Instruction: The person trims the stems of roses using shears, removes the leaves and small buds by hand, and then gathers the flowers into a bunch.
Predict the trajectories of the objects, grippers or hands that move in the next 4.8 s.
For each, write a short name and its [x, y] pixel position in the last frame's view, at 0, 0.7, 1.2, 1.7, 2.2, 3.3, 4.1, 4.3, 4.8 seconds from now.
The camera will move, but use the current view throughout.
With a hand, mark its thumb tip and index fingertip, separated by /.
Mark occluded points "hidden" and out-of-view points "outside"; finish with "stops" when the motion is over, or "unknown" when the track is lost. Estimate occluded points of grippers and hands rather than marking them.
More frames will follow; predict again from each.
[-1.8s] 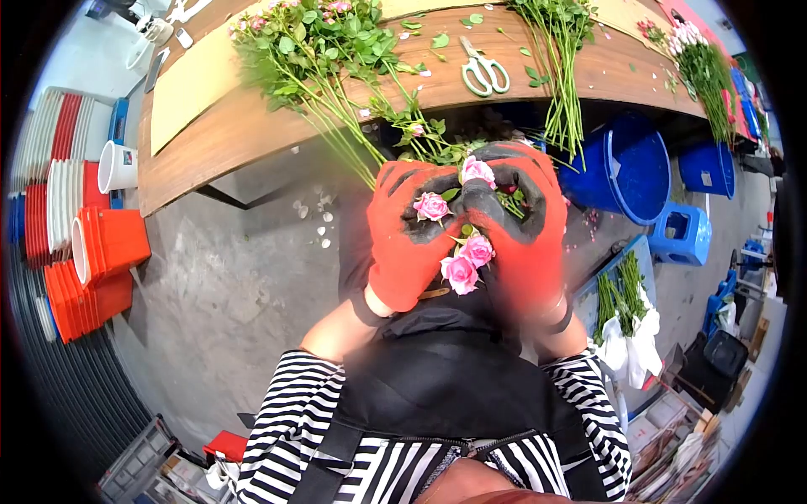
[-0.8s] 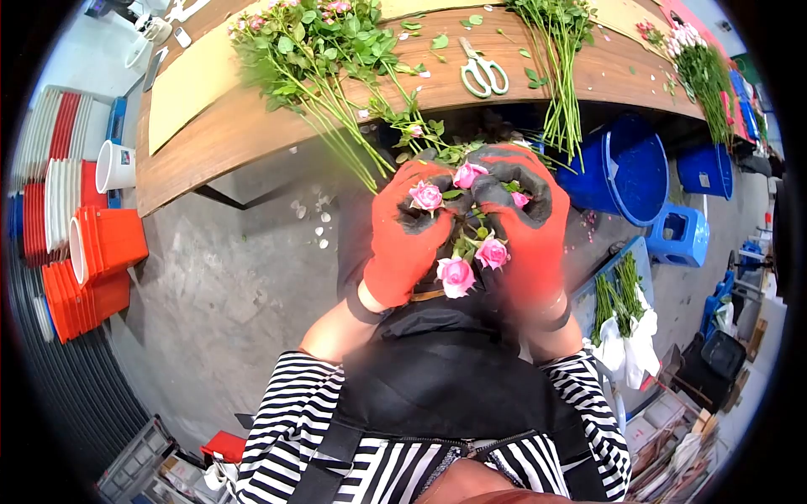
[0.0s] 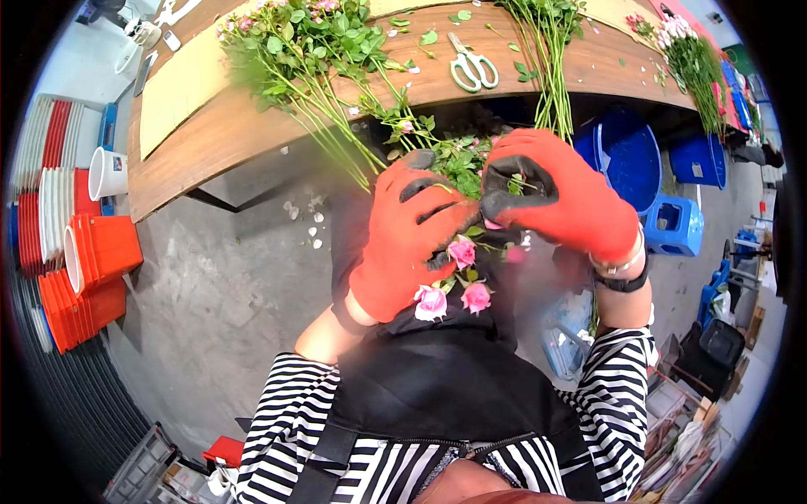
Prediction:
pink spray rose stem with five blooms: [464, 252] [453, 234] [446, 222] [443, 220] [447, 222] [446, 231] [447, 228] [448, 228] [456, 217]
left hand: [446, 254]/[470, 207] [425, 200]/[425, 171] [433, 210]/[431, 169] [429, 204]/[438, 171] [427, 203]/[443, 173] [449, 210]/[452, 176] [436, 194]/[431, 170] [442, 195]/[433, 170] [435, 194]/[433, 168]
right hand: [507, 214]/[492, 159] [474, 199]/[479, 158] [467, 194]/[467, 160] [463, 196]/[461, 162] [477, 167]/[471, 159] [453, 203]/[445, 158] [451, 193]/[470, 155] [459, 192]/[469, 159] [497, 146]/[485, 126]

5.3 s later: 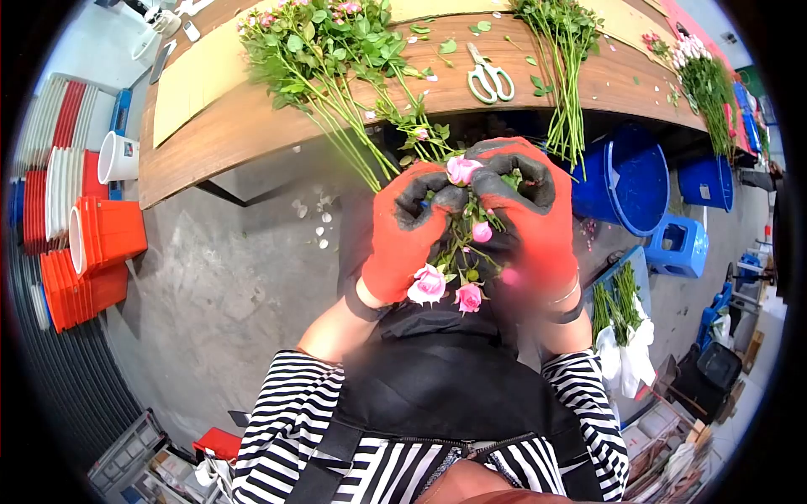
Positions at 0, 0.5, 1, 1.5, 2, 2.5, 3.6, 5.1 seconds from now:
pink spray rose stem with five blooms: [463, 236] [451, 238] [451, 242] [455, 254] [459, 291] [449, 244] [455, 245] [458, 192]
left hand: [451, 200]/[450, 176] [440, 196]/[452, 179] [440, 198]/[454, 186] [459, 220]/[466, 194] [470, 252]/[490, 232] [448, 198]/[453, 181] [453, 201]/[459, 187] [462, 196]/[465, 151]
right hand: [480, 194]/[476, 170] [474, 180]/[469, 150] [485, 200]/[470, 184] [519, 186]/[519, 148] [519, 234]/[504, 188] [476, 212]/[485, 172] [484, 203]/[479, 171] [492, 213]/[496, 159]

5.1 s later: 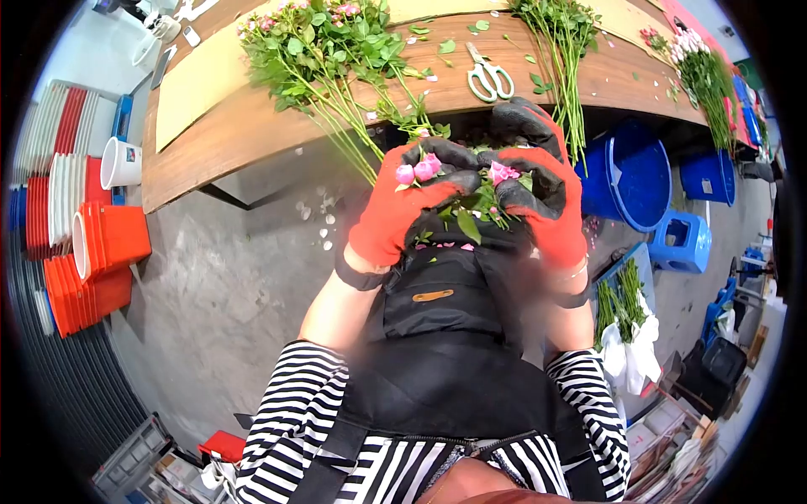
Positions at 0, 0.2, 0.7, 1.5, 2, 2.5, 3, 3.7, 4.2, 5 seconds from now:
pink spray rose stem with five blooms: [459, 189] [471, 191] [462, 186] [467, 201] [467, 198] [463, 208] [470, 204] [466, 205] [473, 212] [486, 223]
left hand: [463, 193]/[465, 149] [477, 199]/[481, 159] [449, 179]/[442, 148] [464, 206]/[462, 178] [462, 200]/[465, 169] [468, 210]/[461, 177] [464, 212]/[467, 180] [460, 211]/[470, 181] [466, 219]/[478, 191] [481, 230]/[497, 199]
right hand: [494, 209]/[496, 155] [488, 202]/[496, 148] [512, 193]/[502, 153] [493, 194]/[497, 162] [506, 181]/[504, 142] [479, 198]/[493, 165] [506, 186]/[503, 159] [493, 208]/[485, 163] [496, 175]/[498, 155] [528, 163]/[516, 138]

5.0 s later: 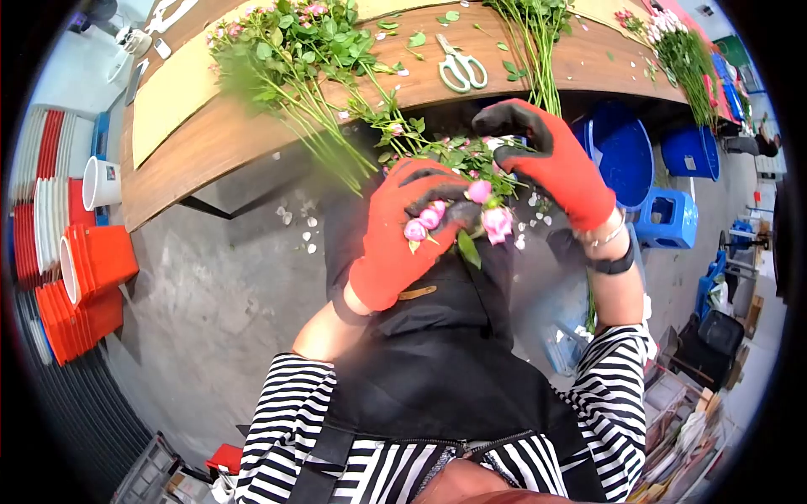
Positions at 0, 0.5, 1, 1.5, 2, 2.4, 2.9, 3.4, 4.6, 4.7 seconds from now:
pink spray rose stem with five blooms: [463, 217] [454, 206] [440, 181] [436, 188] [432, 185] [437, 187] [440, 185] [441, 192] stops
left hand: [458, 224]/[472, 191] [452, 212]/[455, 179] [433, 186]/[437, 156] [440, 193]/[439, 158] [433, 188]/[427, 157] [435, 192]/[430, 164] [426, 187]/[422, 170] [435, 189]/[433, 164] stops
right hand: [503, 152]/[489, 127] [492, 189]/[489, 165] [492, 184]/[498, 131] [462, 194]/[468, 143] [452, 197]/[466, 147] [459, 189]/[468, 159] [475, 189]/[479, 144] [479, 169]/[488, 143] [476, 201]/[467, 164] [477, 196]/[468, 164]

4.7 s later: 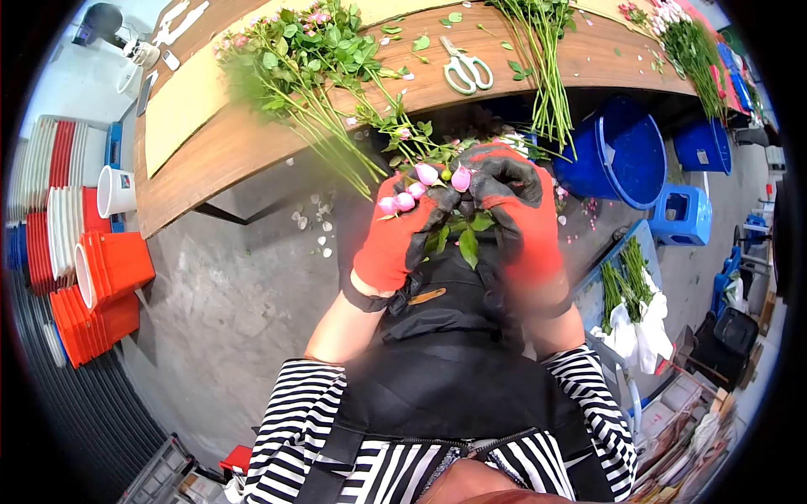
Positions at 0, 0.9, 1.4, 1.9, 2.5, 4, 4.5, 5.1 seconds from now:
pink spray rose stem with five blooms: [441, 198] [438, 190] [430, 182] [432, 181] [295, 131] hidden hidden hidden
left hand: [435, 196]/[429, 169] [438, 190]/[429, 167] [434, 181]/[425, 165] [435, 180]/[422, 163] [280, 124]/[250, 83] [400, 217]/[393, 203] [425, 176]/[414, 153] [423, 190]/[412, 171]
right hand: [477, 199]/[468, 167] [460, 190]/[475, 162] [481, 158]/[491, 142] [461, 178]/[473, 147] [447, 204]/[439, 166] [398, 128]/[400, 125] [427, 123]/[432, 115] [434, 119]/[438, 112]

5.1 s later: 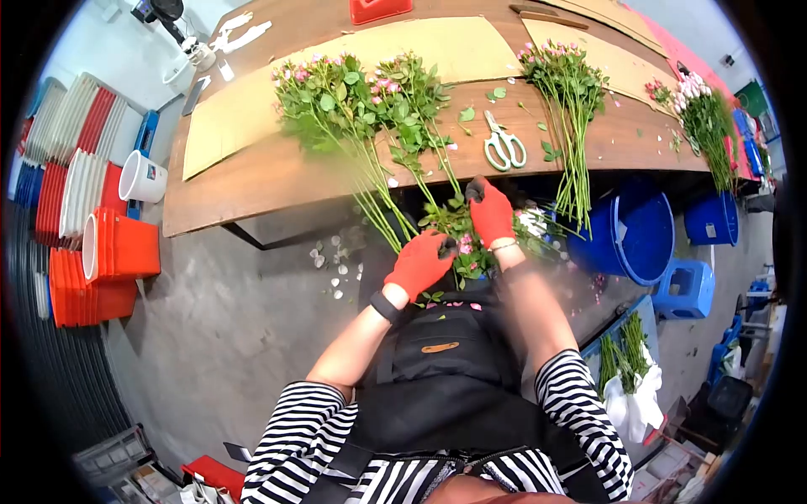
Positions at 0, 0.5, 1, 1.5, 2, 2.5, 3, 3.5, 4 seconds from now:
leafy pink spray rose stem: [417, 107] [419, 109] [443, 89] [437, 128] [404, 132] [381, 158] [369, 156] [426, 181] [409, 188]
left hand: [453, 256]/[445, 236] [447, 242]/[439, 225] [446, 242]/[442, 226] [397, 172]/[405, 161] [402, 151]/[403, 137] [385, 192]/[369, 171] [367, 190]/[351, 175] [437, 231]/[422, 205] [421, 230]/[407, 205]
right hand: [471, 191]/[475, 185] [464, 193]/[452, 193] [491, 190]/[498, 175] [512, 264]/[517, 248] [503, 276]/[505, 250] [507, 228]/[495, 210] [461, 267]/[465, 237] [470, 255]/[465, 227] [507, 171]/[516, 152]

